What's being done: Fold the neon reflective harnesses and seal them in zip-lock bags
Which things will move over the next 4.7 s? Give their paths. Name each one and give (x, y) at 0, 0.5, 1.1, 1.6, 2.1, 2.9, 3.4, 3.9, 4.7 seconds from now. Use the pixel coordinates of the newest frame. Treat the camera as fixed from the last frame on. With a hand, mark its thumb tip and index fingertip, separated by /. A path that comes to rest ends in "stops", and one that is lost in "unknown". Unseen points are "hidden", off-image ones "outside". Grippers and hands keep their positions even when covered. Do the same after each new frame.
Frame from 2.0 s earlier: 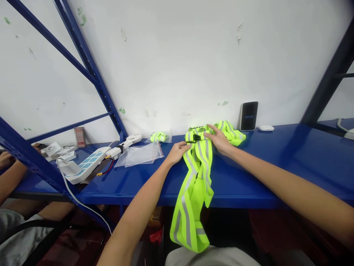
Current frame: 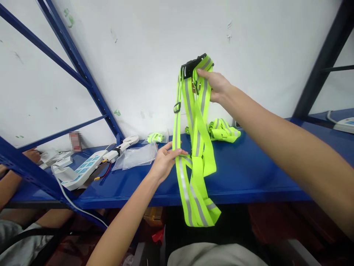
neon reflective harness: (196, 144) (194, 131) (193, 145) (200, 170) (201, 171) (200, 169) (198, 170) (195, 171) (193, 142)
left hand: (184, 151)/(181, 144) (182, 148)/(180, 143) (180, 151)/(174, 138) (183, 125)/(171, 113) (175, 115)/(171, 118) (171, 123)/(171, 125) (156, 115)/(163, 109) (158, 115)/(173, 123) (154, 105)/(154, 88)
right hand: (197, 66)/(195, 72) (206, 52)/(198, 67) (210, 77)/(204, 91) (187, 102)/(189, 109) (184, 120)/(189, 123) (198, 113)/(194, 109) (192, 118)/(190, 115) (189, 114)/(184, 113) unknown

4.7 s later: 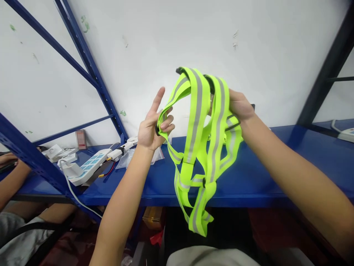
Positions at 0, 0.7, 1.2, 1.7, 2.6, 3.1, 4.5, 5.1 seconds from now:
neon reflective harness: (197, 144) (200, 162) (198, 162) (199, 161) (198, 177) (197, 173) (191, 169) (203, 160)
left hand: (162, 107)/(162, 91) (182, 116)/(180, 109) (170, 115)/(171, 107) unknown

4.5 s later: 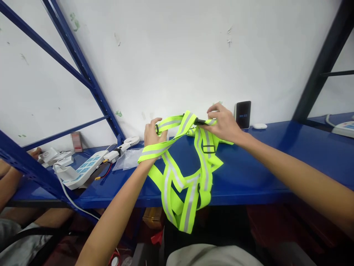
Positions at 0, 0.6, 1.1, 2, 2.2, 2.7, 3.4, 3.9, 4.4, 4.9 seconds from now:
neon reflective harness: (188, 168) (199, 160) (200, 165) (201, 175) (190, 170) (190, 154) (188, 134) (194, 138) (207, 154) (190, 156)
left hand: (167, 131)/(163, 120) (176, 114)/(176, 104) (184, 116)/(186, 105) (169, 142)/(164, 146) (164, 125)/(158, 128) (145, 121)/(147, 127) (158, 96)/(164, 98) (172, 96)/(173, 103) (154, 129)/(156, 133) (160, 122)/(163, 129)
right hand: (198, 126)/(206, 125) (200, 102)/(198, 96) (199, 111)/(188, 103) (221, 140)/(224, 136) (228, 178)/(227, 171) (242, 133)/(241, 123) (241, 109)/(240, 92) (203, 171)/(208, 160) (278, 175)/(278, 161) (231, 186)/(222, 175)

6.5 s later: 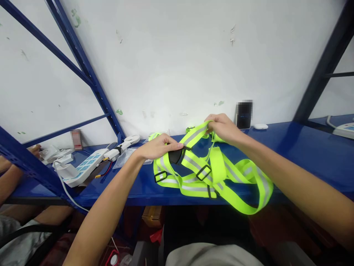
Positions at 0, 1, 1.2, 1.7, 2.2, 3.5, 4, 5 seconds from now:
neon reflective harness: (210, 166) (185, 154) (185, 154) (189, 160) (189, 165) (186, 138) (180, 158) (183, 159)
left hand: (184, 145)/(170, 155) (160, 97)/(164, 114) (166, 105)/(164, 116) (172, 116)/(180, 126) (178, 120)/(184, 125) (160, 108)/(156, 118) (188, 138)/(183, 128) (160, 110)/(164, 118)
right hand: (207, 127)/(203, 132) (199, 130)/(190, 113) (194, 139)/(190, 120) (193, 134)/(197, 136) (182, 140)/(181, 121) (264, 129)/(267, 81) (197, 136)/(191, 111) (191, 115)/(190, 126)

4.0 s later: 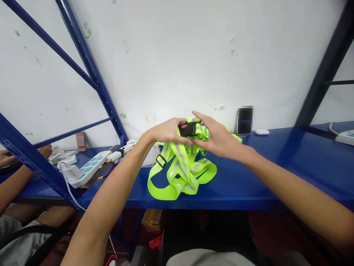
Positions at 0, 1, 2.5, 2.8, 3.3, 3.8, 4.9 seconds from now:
neon reflective harness: (181, 161) (183, 162) (188, 163) (190, 161) (193, 159) (182, 182) (208, 187)
left hand: (189, 142)/(184, 133) (163, 115)/(166, 123) (172, 118)/(179, 114) (184, 127)/(181, 113) (183, 112)/(179, 98) (161, 87)/(180, 84) (192, 143)/(189, 139)
right hand: (198, 141)/(192, 116) (192, 121)/(191, 131) (197, 101)/(187, 114) (195, 105)/(188, 103) (199, 113)/(188, 96) (185, 92)/(186, 77) (197, 140)/(195, 138)

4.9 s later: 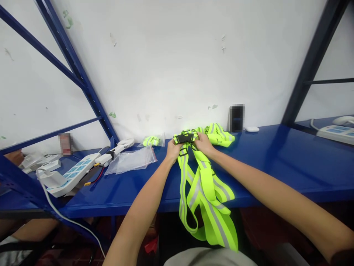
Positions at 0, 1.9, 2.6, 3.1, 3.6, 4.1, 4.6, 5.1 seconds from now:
neon reflective harness: (204, 186) (197, 187) (202, 185) (198, 183) (193, 185) (187, 176) (186, 157) (180, 157)
left hand: (186, 142)/(183, 139) (180, 133)/(184, 137) (188, 139)/(188, 136) (185, 136)/(182, 133) (178, 139)/(175, 134) (182, 136)/(177, 132) (165, 131)/(162, 131) (171, 133)/(163, 128)
right hand: (191, 139)/(189, 138) (189, 140)/(193, 141) (197, 138)/(191, 122) (189, 137)/(190, 120) (187, 139)/(184, 134) (189, 143)/(191, 128) (189, 145)/(189, 142) (185, 140)/(186, 148)

